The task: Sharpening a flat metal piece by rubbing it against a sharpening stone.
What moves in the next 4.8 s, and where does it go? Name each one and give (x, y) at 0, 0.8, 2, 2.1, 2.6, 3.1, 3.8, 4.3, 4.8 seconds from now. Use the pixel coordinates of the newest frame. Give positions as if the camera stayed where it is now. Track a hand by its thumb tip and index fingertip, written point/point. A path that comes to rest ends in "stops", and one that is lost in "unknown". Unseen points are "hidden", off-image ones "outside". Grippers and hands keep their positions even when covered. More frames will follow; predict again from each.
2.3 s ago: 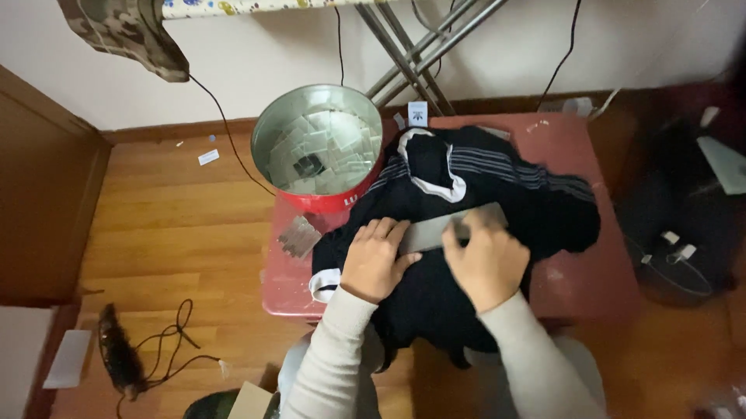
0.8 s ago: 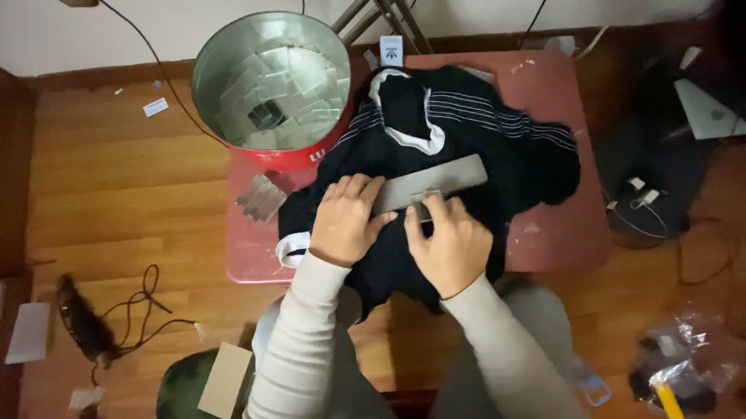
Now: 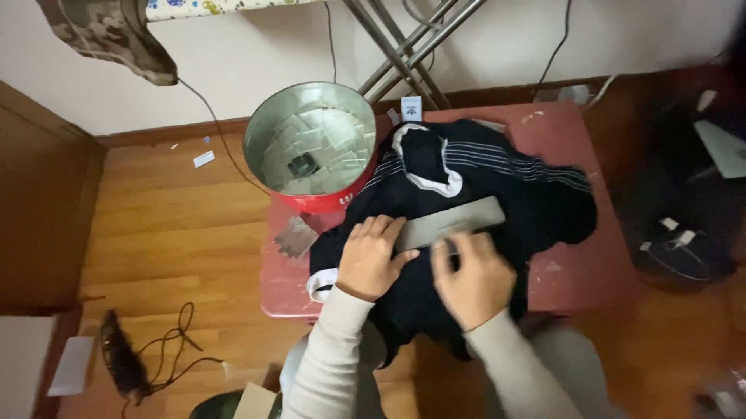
small clear square plate: (452, 243) (445, 248) (493, 206) (480, 213) (452, 240) (440, 252) (439, 251) (440, 243) (423, 245)
left hand: (414, 257)/(404, 222) (414, 257)/(403, 221) (426, 247)/(408, 208) (425, 237)/(415, 213) (436, 249)/(436, 233) (432, 246)/(432, 232) (433, 251)/(430, 231) (440, 258)/(434, 241) (424, 232)/(426, 234)
right hand: (438, 246)/(448, 240) (432, 249)/(442, 239) (518, 203)/(483, 205) (507, 207)/(465, 217) (475, 218)/(446, 241) (458, 228)/(435, 256) (456, 227)/(434, 255) (456, 225)/(434, 249) (436, 234)/(424, 253)

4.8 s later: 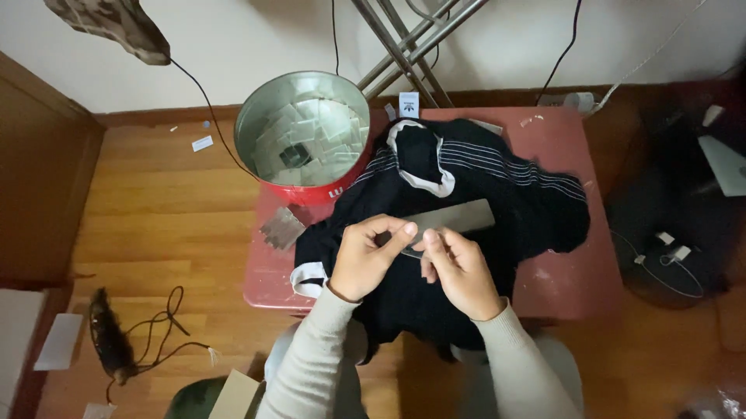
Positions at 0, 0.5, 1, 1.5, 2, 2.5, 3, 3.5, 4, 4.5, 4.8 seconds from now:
small clear square plate: (415, 244) (423, 236) (421, 226) (427, 227) (434, 236) (435, 243) (415, 241) (410, 239) (406, 242) (405, 239) (408, 233)
left hand: (417, 231)/(419, 233) (420, 234)/(420, 227) (407, 223)/(410, 225) (412, 230)/(418, 214) (419, 239)/(424, 225) (405, 262)/(398, 215) (398, 264)/(394, 227) (391, 260)/(392, 226) stops
right hand: (429, 234)/(416, 252) (445, 227)/(423, 239) (406, 243)/(434, 205) (414, 243)/(437, 202) (418, 237)/(444, 211) (414, 247)/(444, 227) (398, 245)/(422, 233) (399, 244)/(417, 235) (396, 246)/(416, 242) (395, 245)/(416, 242) (393, 241)/(418, 225)

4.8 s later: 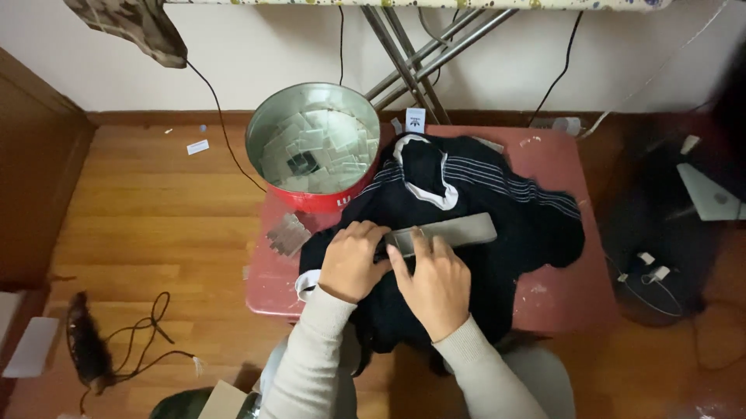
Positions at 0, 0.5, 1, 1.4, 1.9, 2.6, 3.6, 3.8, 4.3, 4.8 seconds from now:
small clear square plate: (406, 242) (411, 247) (408, 242) (410, 254) (410, 244) (409, 253) (410, 259) (409, 248) stops
right hand: (391, 249)/(416, 234) (397, 254)/(415, 243) (394, 244)/(412, 239) (401, 258)/(417, 250) (397, 248)/(414, 244) (396, 254)/(411, 253) (401, 265)/(415, 255) (394, 252)/(409, 248) (398, 244)/(413, 242) (398, 244)/(413, 238)

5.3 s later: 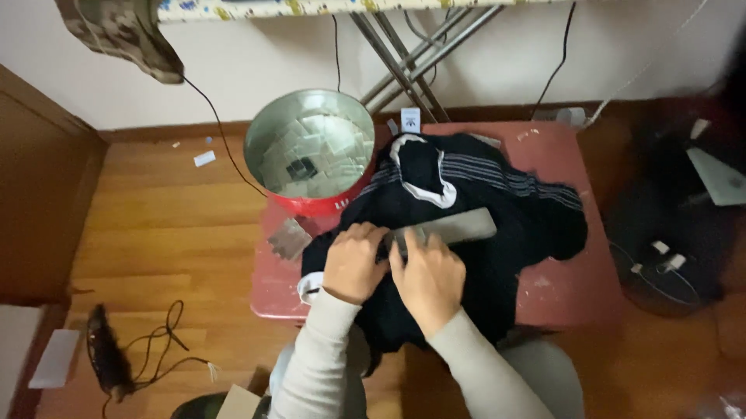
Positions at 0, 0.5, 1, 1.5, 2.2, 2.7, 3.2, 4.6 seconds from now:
right hand: (395, 244)/(409, 237) (394, 250)/(409, 246) (397, 261)/(410, 252) (389, 252)/(403, 245) (391, 244)/(406, 241) (390, 245)/(404, 236) (391, 250)/(405, 243) (394, 243)/(408, 237)

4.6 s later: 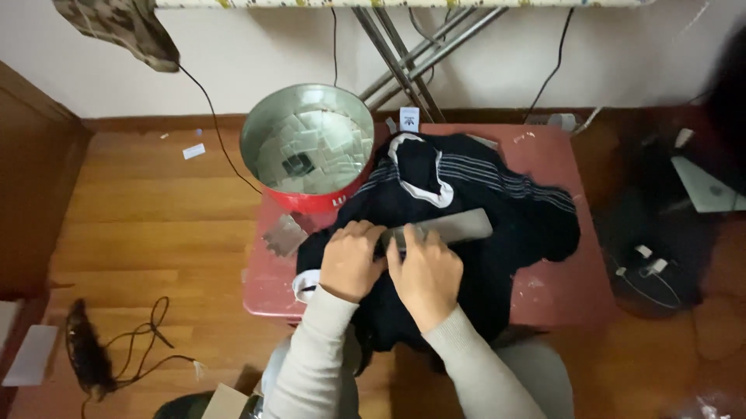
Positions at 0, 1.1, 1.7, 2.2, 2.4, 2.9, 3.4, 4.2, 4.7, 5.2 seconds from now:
small clear square plate: (404, 237) (407, 237) (406, 246) (406, 240) (407, 240) (406, 240) (406, 245) stops
right hand: (395, 241)/(408, 235) (397, 240)/(412, 234) (394, 249)/(409, 243) (394, 244)/(408, 235) (396, 244)/(410, 236) (396, 243)/(408, 239) (393, 249)/(406, 244) (401, 250)/(412, 239) (394, 258)/(407, 249) (393, 255)/(407, 245)

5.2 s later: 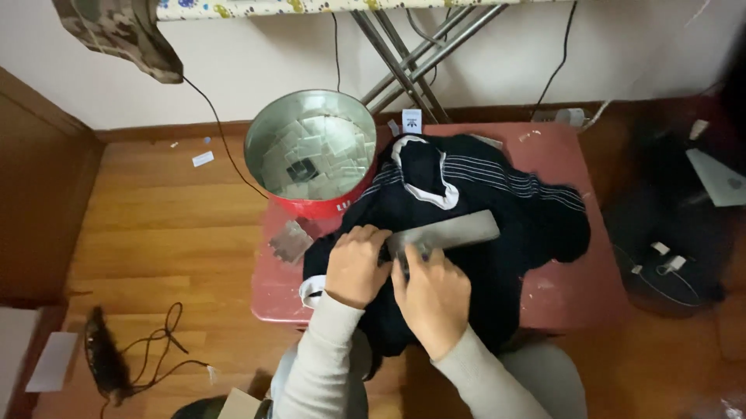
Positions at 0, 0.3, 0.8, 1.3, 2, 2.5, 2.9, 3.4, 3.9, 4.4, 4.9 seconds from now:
right hand: (397, 262)/(412, 252) (405, 266)/(416, 255) (397, 264)/(411, 261) (401, 251)/(414, 245) (401, 254)/(412, 248) (398, 258)/(411, 252) (406, 250)/(419, 240) (402, 247)/(416, 236) (400, 250)/(415, 241) (397, 256)/(411, 247) (398, 262)/(409, 254)

